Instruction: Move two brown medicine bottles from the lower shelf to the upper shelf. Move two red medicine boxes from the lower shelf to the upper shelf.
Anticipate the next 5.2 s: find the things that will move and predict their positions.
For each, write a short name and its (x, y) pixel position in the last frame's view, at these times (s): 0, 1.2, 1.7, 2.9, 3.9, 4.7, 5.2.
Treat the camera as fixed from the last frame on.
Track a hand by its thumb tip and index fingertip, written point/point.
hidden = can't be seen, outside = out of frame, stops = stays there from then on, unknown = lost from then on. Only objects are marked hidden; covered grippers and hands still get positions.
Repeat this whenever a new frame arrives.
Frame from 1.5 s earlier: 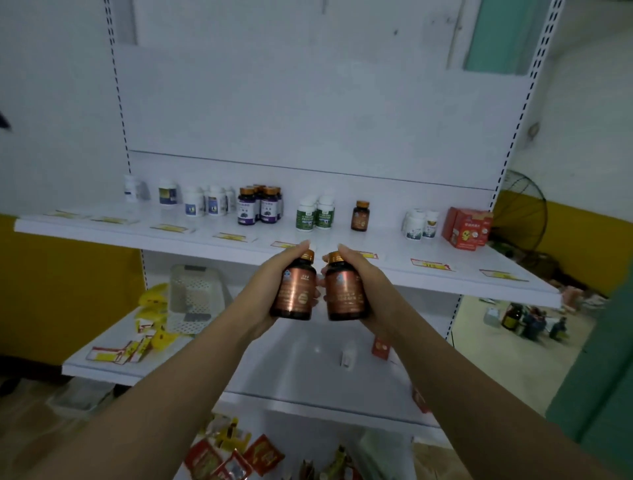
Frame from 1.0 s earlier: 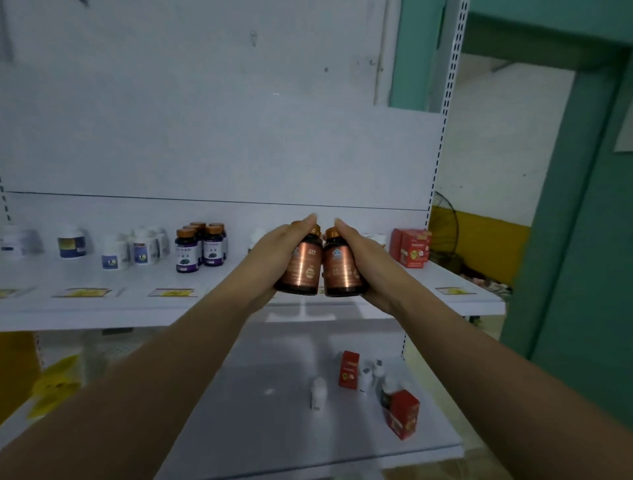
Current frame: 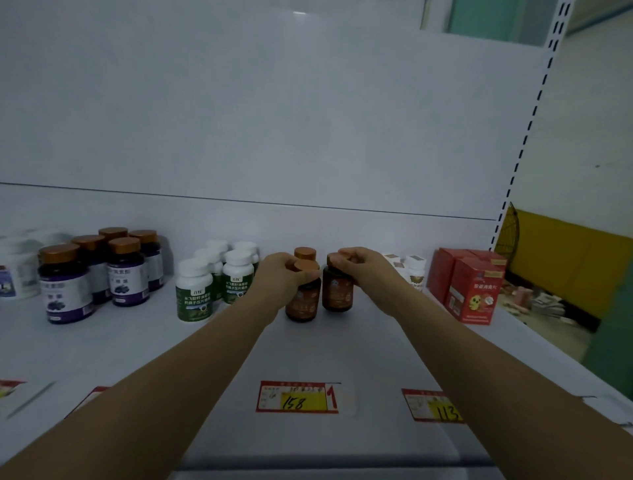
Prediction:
red medicine box: (351, 455) (351, 455) (351, 455) (351, 455) outside outside (549, 390)
left hand: (321, 268)/(308, 270) (294, 291)/(284, 283) (322, 351)/(302, 336) outside outside/(355, 461) outside outside/(539, 318)
right hand: (329, 256)/(336, 251) (332, 277)/(352, 264) (361, 347)/(361, 317) outside outside outside outside

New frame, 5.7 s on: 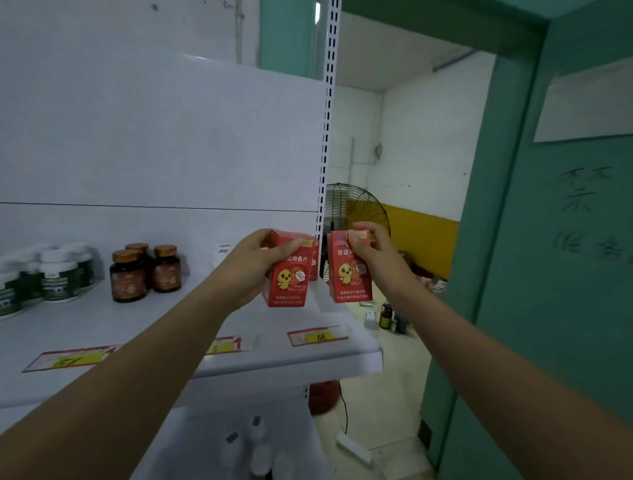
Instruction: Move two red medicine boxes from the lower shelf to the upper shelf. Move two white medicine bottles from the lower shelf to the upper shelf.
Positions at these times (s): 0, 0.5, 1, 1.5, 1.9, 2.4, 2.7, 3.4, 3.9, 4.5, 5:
red medicine box: (350, 266) (334, 268) (318, 266) stops
white bottle with navy and gold label: (261, 463) (261, 463) (261, 463) (261, 463) (261, 463) (261, 463) (261, 463) (261, 463) (261, 463) outside outside
white bottle with navy and gold label: (284, 467) (284, 467) (284, 467) (284, 467) (284, 467) (284, 467) (284, 467) (284, 467) (283, 474) outside outside
left hand: (299, 241)/(293, 237) (305, 260)/(289, 247) (298, 262)/(289, 250) (300, 280)/(285, 265) (289, 292)/(272, 278) (289, 286)/(268, 285) (285, 317)/(257, 314) outside outside/(241, 478) outside/(250, 468) outside
right hand: (350, 230)/(351, 225) (331, 248)/(333, 243) (315, 250)/(316, 246) (313, 250)/(315, 245) (319, 270)/(324, 268) (322, 280)/(324, 281) (313, 320)/(323, 307) outside outside/(294, 459) outside outside

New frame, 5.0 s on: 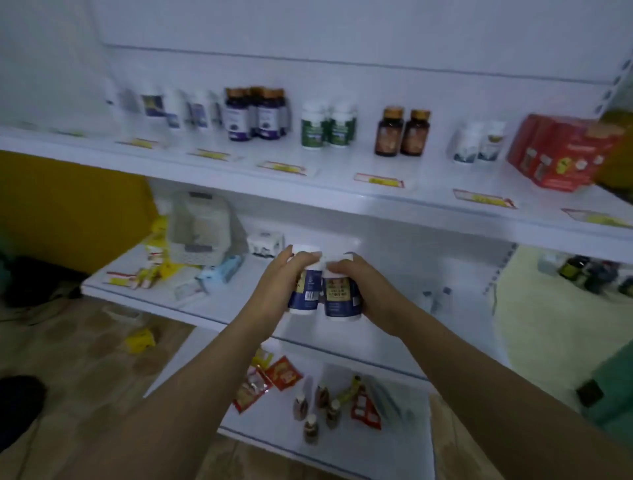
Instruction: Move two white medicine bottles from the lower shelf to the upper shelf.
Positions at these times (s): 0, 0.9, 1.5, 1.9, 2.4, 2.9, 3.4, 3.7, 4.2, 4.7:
white bottle with navy and gold label: (306, 283) outside outside outside (89, 84) (119, 94) (117, 91) stops
white bottle with navy and gold label: (341, 290) (94, 131) (65, 75) (80, 73) (122, 81) (154, 94) (151, 96) (155, 96) (153, 94) (121, 84)
left hand: (324, 254)/(320, 260) outside outside outside/(1, 35) (103, 74)/(109, 74) (134, 87)/(133, 85) (133, 85)/(131, 84) (133, 99)/(133, 89) (132, 101)/(134, 89) (110, 108)/(115, 106)
right hand: (327, 264)/(328, 267) outside/(94, 63) (2, 6)/(52, 31) (36, 20)/(81, 44) (104, 56)/(129, 64) (147, 76)/(166, 80) (148, 79)/(163, 76) (153, 80)/(168, 76) (150, 83)/(168, 75) (117, 103)/(135, 102)

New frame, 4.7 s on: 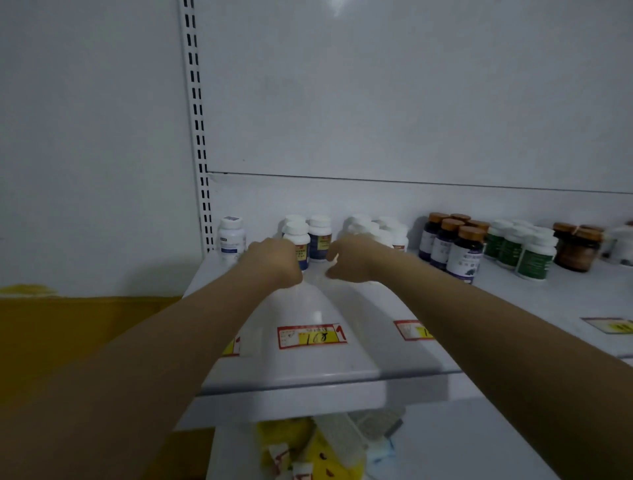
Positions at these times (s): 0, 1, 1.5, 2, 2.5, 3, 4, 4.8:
white bottle with blue stripe and QR-coded cap: hidden (586, 396) (586, 396) (586, 396) (591, 400) outside outside hidden
white bottle with blue stripe and QR-coded cap: hidden (592, 386) (592, 386) (592, 386) (594, 394) outside outside hidden
left hand: (299, 273)/(288, 265) outside outside outside/(603, 405) (601, 408)/(582, 393) outside outside unknown
right hand: (329, 268)/(332, 258) outside outside outside (595, 394)/(582, 375) outside outside unknown

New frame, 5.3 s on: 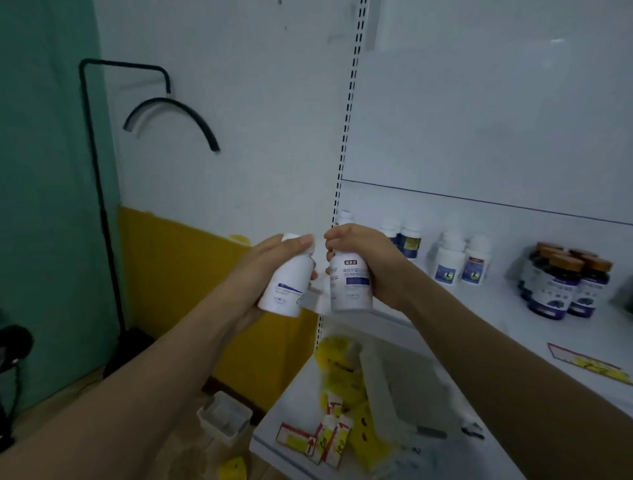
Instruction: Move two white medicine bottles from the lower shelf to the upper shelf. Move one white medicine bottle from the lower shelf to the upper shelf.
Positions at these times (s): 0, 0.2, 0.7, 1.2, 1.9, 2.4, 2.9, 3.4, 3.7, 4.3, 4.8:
white bottle with blue stripe and QR-coded cap: (288, 277) (294, 247) (322, 229) (336, 229) stops
white bottle with blue stripe and QR-coded cap: (350, 276) (339, 248) (350, 221) (362, 227) (361, 233) stops
left hand: (316, 239)/(313, 249) (308, 217)/(319, 224) (329, 216)/(331, 211) (341, 219)/(342, 214) (340, 222)/(341, 212) (332, 219)/(325, 209) (417, 281)/(413, 269) outside outside outside outside
right hand: (325, 246)/(322, 240) (327, 219)/(324, 216) (338, 202)/(343, 194) (353, 215)/(361, 203) (351, 222)/(356, 210) (364, 211)/(370, 202) (449, 280)/(461, 275) unknown

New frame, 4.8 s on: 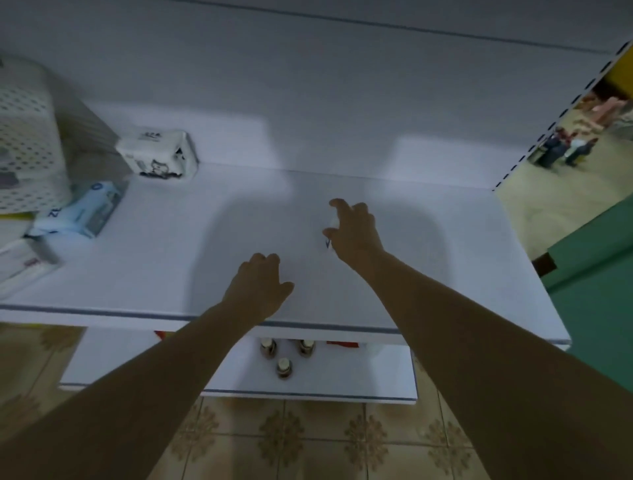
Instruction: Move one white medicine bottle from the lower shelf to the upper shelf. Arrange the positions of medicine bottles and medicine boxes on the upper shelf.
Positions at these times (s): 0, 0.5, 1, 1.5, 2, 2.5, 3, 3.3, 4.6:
white bottle with light blue and red label: (331, 239) (320, 260) hidden hidden hidden outside outside outside outside
left hand: (292, 279)/(275, 261) (244, 274)/(225, 246) outside unknown
right hand: (325, 229)/(332, 200) (303, 226)/(291, 212) unknown

